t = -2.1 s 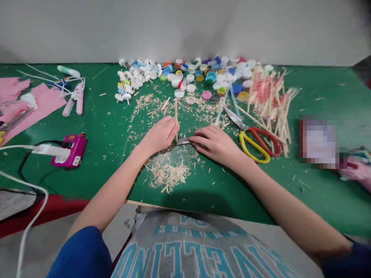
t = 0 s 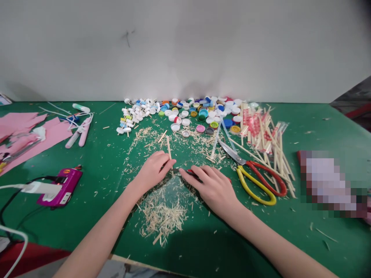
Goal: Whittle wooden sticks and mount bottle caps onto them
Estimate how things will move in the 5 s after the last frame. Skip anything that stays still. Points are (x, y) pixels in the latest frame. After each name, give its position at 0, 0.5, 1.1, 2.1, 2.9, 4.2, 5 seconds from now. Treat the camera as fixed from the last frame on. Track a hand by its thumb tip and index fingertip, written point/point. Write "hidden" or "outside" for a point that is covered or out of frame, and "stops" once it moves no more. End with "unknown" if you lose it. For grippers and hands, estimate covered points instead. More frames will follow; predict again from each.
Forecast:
red utility knife: (194, 175) (194, 174) (192, 175) (191, 184) (197, 180) (208, 184) (223, 198)
right hand: (199, 178)/(183, 170) (200, 180)/(185, 172) (199, 179)/(184, 172) (190, 180)/(177, 173) (197, 177)/(182, 168) (204, 182)/(198, 178) (206, 175)/(202, 172)

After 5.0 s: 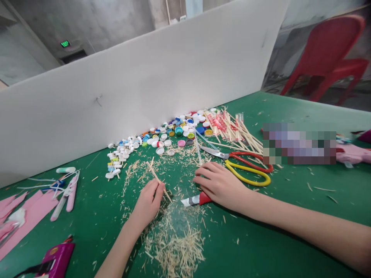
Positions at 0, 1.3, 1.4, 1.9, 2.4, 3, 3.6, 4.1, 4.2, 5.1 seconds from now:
whittled wooden stick: (160, 184) (186, 193) stops
white bottle cap: hidden hidden hidden (185, 129) (190, 166) (195, 180) (190, 181) (190, 180) (194, 179) (195, 180)
left hand: (163, 184)/(162, 194) (186, 136)/(187, 132) (184, 137)/(188, 131) (184, 129)/(185, 127) (189, 162)/(192, 163) (200, 183)/(202, 177) (196, 183)/(195, 175) (196, 182)/(195, 176) (200, 182)/(198, 175) (200, 183)/(199, 178)
right hand: (199, 183)/(196, 182) (201, 197)/(201, 195) (201, 197)/(200, 195) (203, 197)/(201, 196) (210, 167)/(208, 168) (214, 154)/(210, 154) (219, 159)/(215, 159) (217, 159)/(210, 158) (215, 159)/(209, 158) (218, 156)/(215, 154)

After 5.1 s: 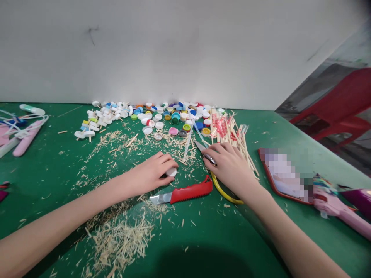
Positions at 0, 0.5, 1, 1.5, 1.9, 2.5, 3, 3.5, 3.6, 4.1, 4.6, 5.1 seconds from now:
white bottle cap: (172, 171) (172, 171) (176, 174) (199, 228) (190, 215) (183, 197) (183, 197) (182, 197) (181, 197) (181, 197) (184, 200) (184, 200)
thin metal awl: hidden hidden hidden (190, 166) (205, 151) (205, 170) (201, 181) (198, 185) (199, 184) (195, 191) (205, 186) (200, 191)
left hand: (176, 177)/(177, 171) (175, 176)/(176, 171) (182, 182)/(182, 172) (202, 244)/(203, 226) (191, 223)/(194, 214) (190, 211)/(186, 192) (191, 210)/(183, 192) (197, 225)/(186, 194) (198, 232)/(187, 195) (197, 220)/(185, 197) (188, 213)/(186, 191) (188, 210)/(184, 193)
right hand: (206, 157)/(204, 154) (206, 160)/(202, 159) (200, 159)/(196, 159) (197, 165)/(192, 164) (202, 158)/(205, 155) (210, 156)/(207, 183) (202, 164)/(205, 190) (197, 166)/(200, 190) (198, 166)/(199, 191) (195, 176)/(193, 188) (205, 170)/(208, 178) (196, 179)/(201, 188)

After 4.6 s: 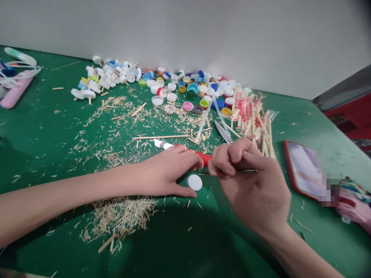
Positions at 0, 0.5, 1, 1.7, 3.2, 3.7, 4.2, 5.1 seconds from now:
thin metal awl: (232, 171) (224, 177) (222, 183) (218, 182) hidden hidden hidden hidden
left hand: (198, 196)/(197, 173) (198, 193)/(194, 175) (199, 192)/(194, 179) (198, 192)/(193, 181) (217, 170)/(222, 171) unknown
right hand: (237, 152)/(239, 163) (221, 162)/(226, 173) (217, 172)/(220, 185) (217, 170)/(221, 180) (168, 122)/(171, 137) (150, 151)/(172, 170) (146, 139)/(174, 157) (159, 147)/(171, 165)

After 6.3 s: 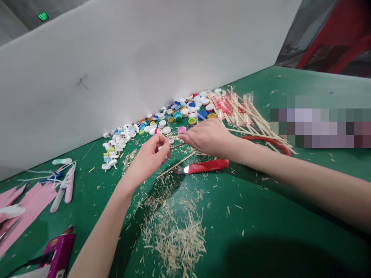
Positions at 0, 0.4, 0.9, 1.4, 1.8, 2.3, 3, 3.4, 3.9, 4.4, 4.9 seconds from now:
whittled wooden stick: (176, 164) (176, 164) (176, 164) (176, 164) (176, 164) (172, 146) (167, 143) (166, 144) (158, 139) (162, 148) (166, 150)
white bottle cap: (163, 148) (162, 153) (130, 150) (95, 147) (138, 148) (136, 145) (140, 146) (138, 147) (125, 137) (133, 145) (140, 147)
thin metal awl: (179, 145) (177, 148) (179, 146) (199, 125) (186, 140) hidden hidden hidden hidden hidden hidden
left hand: (172, 144)/(168, 149) (171, 143)/(166, 152) (165, 149)/(164, 152) (105, 134)/(100, 143) (143, 137)/(138, 144) (131, 126)/(137, 142) (134, 126)/(141, 143) (130, 125)/(139, 144) (118, 116)/(128, 135) (125, 127)/(132, 149) (131, 130)/(141, 147)
right hand: (178, 137)/(194, 141) (179, 140)/(191, 143) (178, 136)/(192, 145) (205, 116)/(217, 126) (187, 147)/(189, 141) (187, 143)/(189, 142) (184, 141)/(186, 140) (181, 147)/(177, 145) (180, 144)/(174, 144) (182, 154)/(175, 154) (179, 157)/(177, 159)

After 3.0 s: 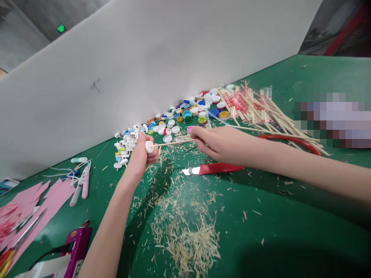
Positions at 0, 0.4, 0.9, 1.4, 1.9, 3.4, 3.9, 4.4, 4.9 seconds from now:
whittled wooden stick: (177, 143) (176, 145) (167, 140) (170, 149) (174, 152) (181, 160) (182, 156) (170, 159) (169, 162)
white bottle cap: (150, 147) (148, 148) (136, 138) (143, 145) (150, 147) (161, 156) (174, 155) (180, 158) (180, 160)
left hand: (144, 126)/(151, 144) (141, 126)/(149, 144) (129, 117)/(139, 136) (135, 128)/(143, 150) (141, 131)/(151, 148) (161, 147)/(165, 157) (169, 141)/(177, 154) (197, 156)/(186, 154) (196, 162)/(184, 158)
right hand: (195, 141)/(197, 141) (192, 147)/(187, 146) (192, 145)/(185, 144) (193, 155)/(186, 155) (190, 158)/(188, 160) (191, 165)/(188, 166) (189, 160)/(190, 161) (191, 161)/(194, 162) (198, 154)/(199, 158)

